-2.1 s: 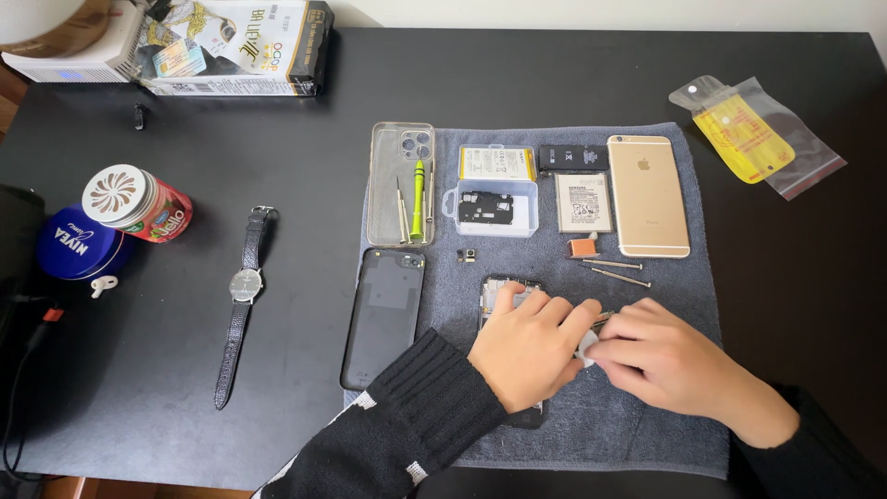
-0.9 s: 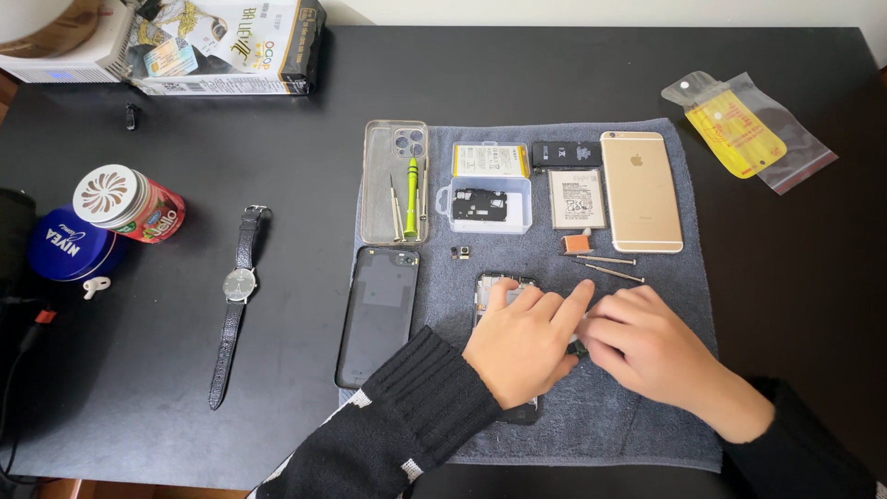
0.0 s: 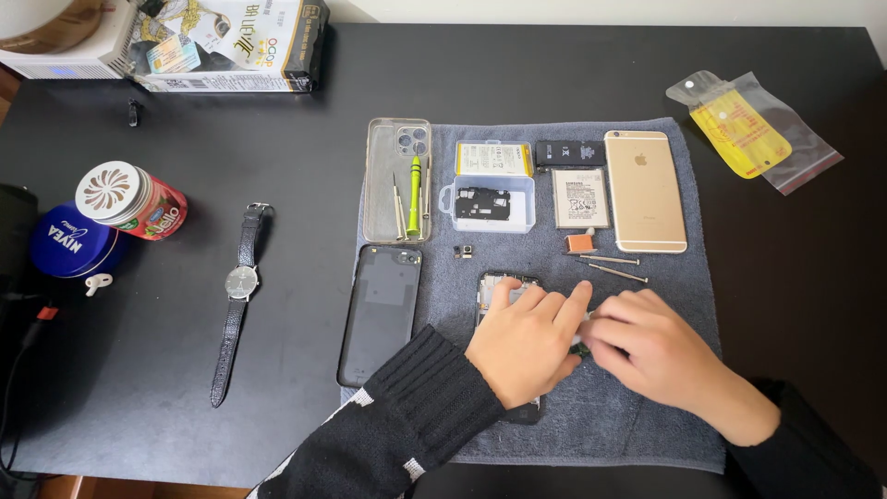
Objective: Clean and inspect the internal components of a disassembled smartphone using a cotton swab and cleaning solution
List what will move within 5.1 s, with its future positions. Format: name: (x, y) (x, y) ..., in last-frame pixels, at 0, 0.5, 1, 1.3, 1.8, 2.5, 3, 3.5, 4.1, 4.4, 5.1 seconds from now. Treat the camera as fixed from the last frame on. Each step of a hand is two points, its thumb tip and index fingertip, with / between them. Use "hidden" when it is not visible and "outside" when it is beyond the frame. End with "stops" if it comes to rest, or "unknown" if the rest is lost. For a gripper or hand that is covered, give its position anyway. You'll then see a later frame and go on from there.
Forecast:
white cleaning wipe: (581, 330) hidden hidden hidden hidden (594, 320) (601, 325) (593, 335) (658, 276) (638, 288) (629, 288)
green circuit board with copper shield: (581, 348) hidden hidden hidden (579, 348) (583, 343) (584, 338) (593, 319) stops
left hand: (569, 358)/(585, 283) (567, 357)/(587, 283) (576, 350)/(589, 286) (575, 357)/(588, 285) (574, 358)/(590, 287) (574, 361)/(591, 289) (574, 360)/(588, 287) (573, 357)/(590, 286) (566, 317)/(581, 301) (570, 325)/(578, 296) (567, 332)/(580, 287)
right hand: (589, 332)/(599, 351) (584, 337)/(592, 355) (581, 349)/(582, 356) (587, 336)/(588, 344) (589, 332)/(588, 340) (602, 329)/(597, 336) (611, 335)/(607, 342) (600, 345)/(600, 351) (656, 286)/(650, 284) (640, 297)/(629, 295) (635, 294)/(628, 293)

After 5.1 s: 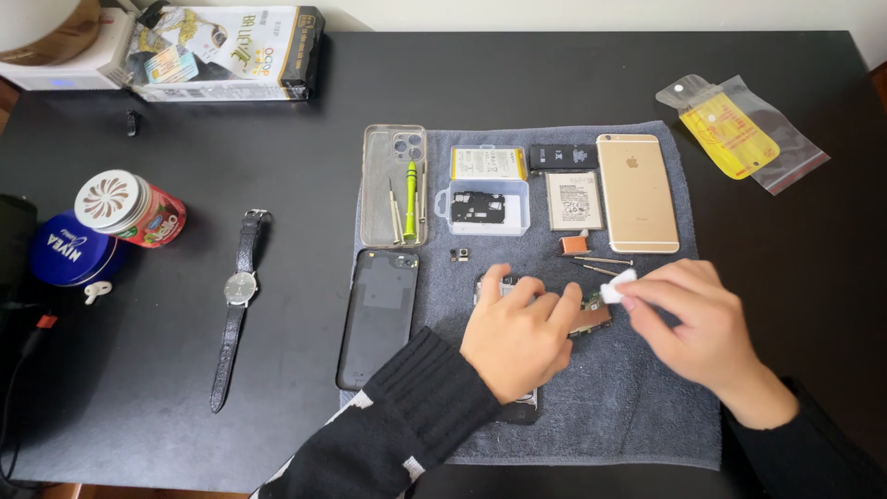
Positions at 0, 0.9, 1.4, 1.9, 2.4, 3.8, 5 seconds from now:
white cleaning wipe: (617, 287) (609, 349) stops
green circuit board with copper shield: (589, 316) (508, 292) (533, 273) (512, 318) (504, 323) stops
left hand: (561, 333)/(573, 288) (480, 310)/(489, 249) (470, 310)/(495, 250) (469, 351)/(495, 278) (475, 358)/(485, 306) (484, 335)/(484, 324) (490, 332)/(481, 321)
right hand: (628, 295)/(620, 294) (559, 331)/(553, 268) (553, 301)/(550, 263) (538, 335)/(523, 301) (525, 346)/(518, 306) (528, 336)/(527, 320) (533, 335)/(527, 318)

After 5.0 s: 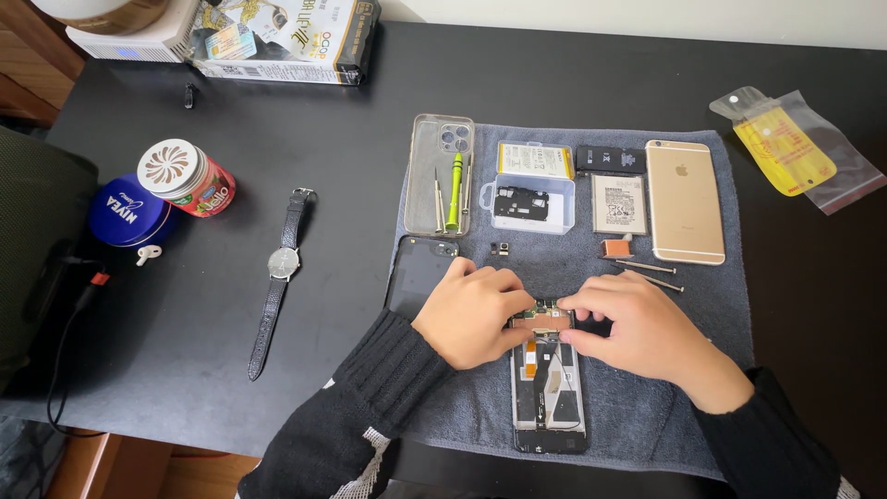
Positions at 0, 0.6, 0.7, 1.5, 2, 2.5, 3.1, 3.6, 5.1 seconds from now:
white cleaning wipe: (675, 343) (675, 343) (675, 343) (675, 343) (675, 343) (670, 333) (624, 324) (576, 344) (568, 354)
green circuit board with copper shield: (542, 319) (543, 320) (542, 320) (567, 325) (567, 336) (579, 355) (580, 351) (580, 368) (577, 372)
opened smartphone chassis: (547, 377) (547, 377) (547, 377) (559, 383) (527, 350) (541, 363) (539, 359) (546, 361) (553, 340)
left hand: (527, 329)/(517, 317) (523, 327)/(515, 318) (523, 330)/(515, 318) (531, 360)/(551, 307) (508, 333)/(541, 302) (564, 371)/(560, 323) (555, 391)/(568, 338) (549, 389)/(559, 338) (547, 396)/(569, 335)
right hand: (569, 336)/(565, 318) (574, 336)/(570, 318) (573, 339)/(560, 308) (591, 349)/(592, 317) (625, 353)/(622, 343) (666, 367)/(678, 336) (643, 336)/(648, 337) (586, 349)/(590, 359) (570, 361)/(576, 363)

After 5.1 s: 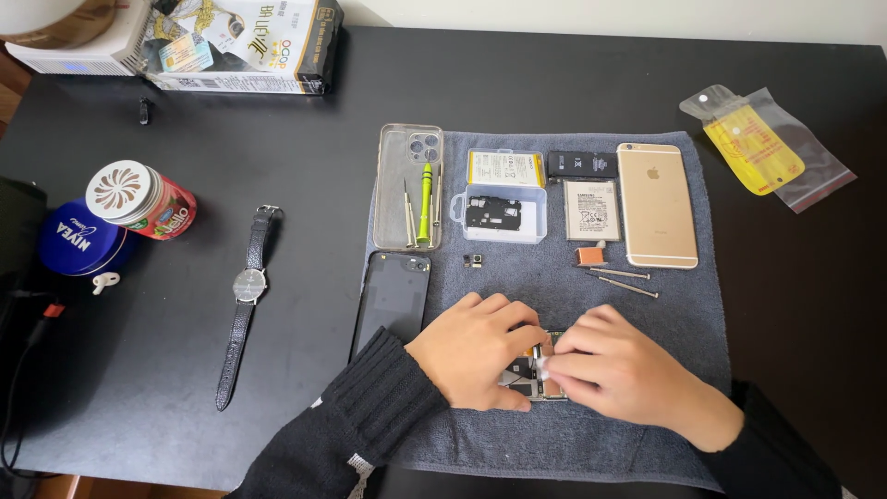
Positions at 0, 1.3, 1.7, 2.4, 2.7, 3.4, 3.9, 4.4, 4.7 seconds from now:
white cleaning wipe: (543, 367) (542, 384) (542, 357) (538, 347) (539, 351) (540, 357) (547, 345) stops
green circuit board with copper shield: (553, 384) (552, 350) (552, 380) (553, 379) (553, 380) (553, 381) (557, 373) stops
right hand: (545, 374)/(551, 376) (550, 386)/(549, 394) (548, 361)/(551, 368) (551, 348)/(552, 359) (549, 354)/(546, 357) (549, 360)/(543, 362) (558, 341)/(553, 343) (558, 341)/(552, 344) (553, 347)/(548, 347)

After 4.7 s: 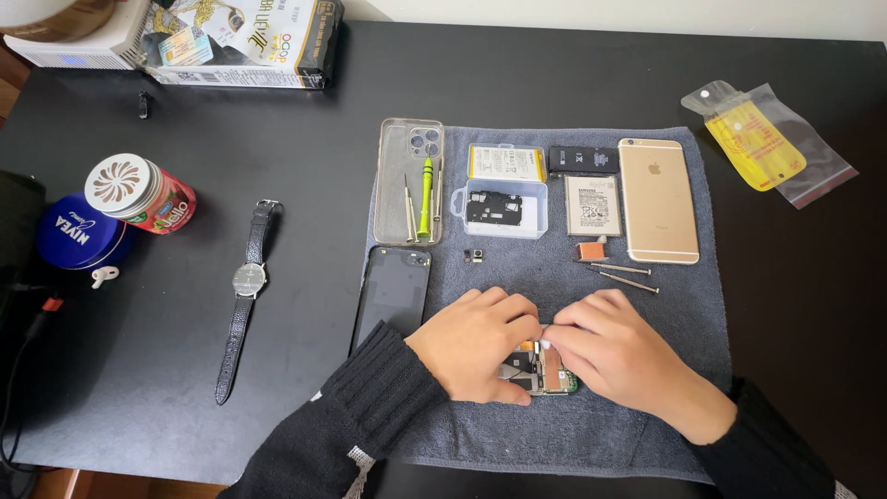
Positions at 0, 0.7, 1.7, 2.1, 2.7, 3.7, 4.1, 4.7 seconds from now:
white cleaning wipe: (546, 342) (563, 333) (639, 273) (640, 262) (634, 313) (622, 311) stops
green circuit board with copper shield: (557, 367) (558, 363) (557, 352) (553, 343) stops
small silver screwdriver: (629, 281) (629, 281) (629, 281) (629, 281) (629, 281) (628, 278) (629, 276) (652, 275)
left hand: (523, 404)/(534, 340) (525, 405)/(544, 345) (523, 396)/(541, 337) (523, 384)/(537, 326) stops
right hand: (554, 341)/(549, 342) (574, 329)/(569, 336) (665, 279)/(663, 283) (671, 290)/(674, 282) (641, 340)/(639, 324) (639, 288)/(641, 293) (648, 293)/(667, 283) (671, 293)/(660, 287)

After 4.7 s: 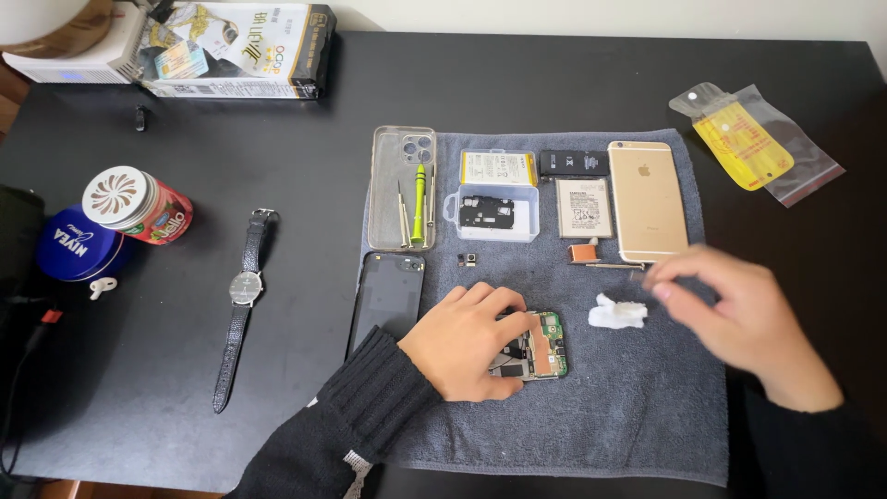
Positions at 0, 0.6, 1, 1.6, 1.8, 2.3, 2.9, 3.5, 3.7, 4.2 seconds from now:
small silver screwdriver: (640, 276) (601, 322) (599, 320) (601, 321) (597, 335) (602, 343) (602, 343) (601, 345) (604, 347) (599, 352)
right hand: (662, 293)/(651, 287) (614, 323)/(613, 328) (612, 321)/(614, 327) (614, 322)/(613, 329) (609, 334)/(617, 346) (612, 341)/(618, 351) (614, 339)/(619, 350) (615, 341)/(619, 351) (614, 343)/(621, 352) (612, 349)/(617, 361)

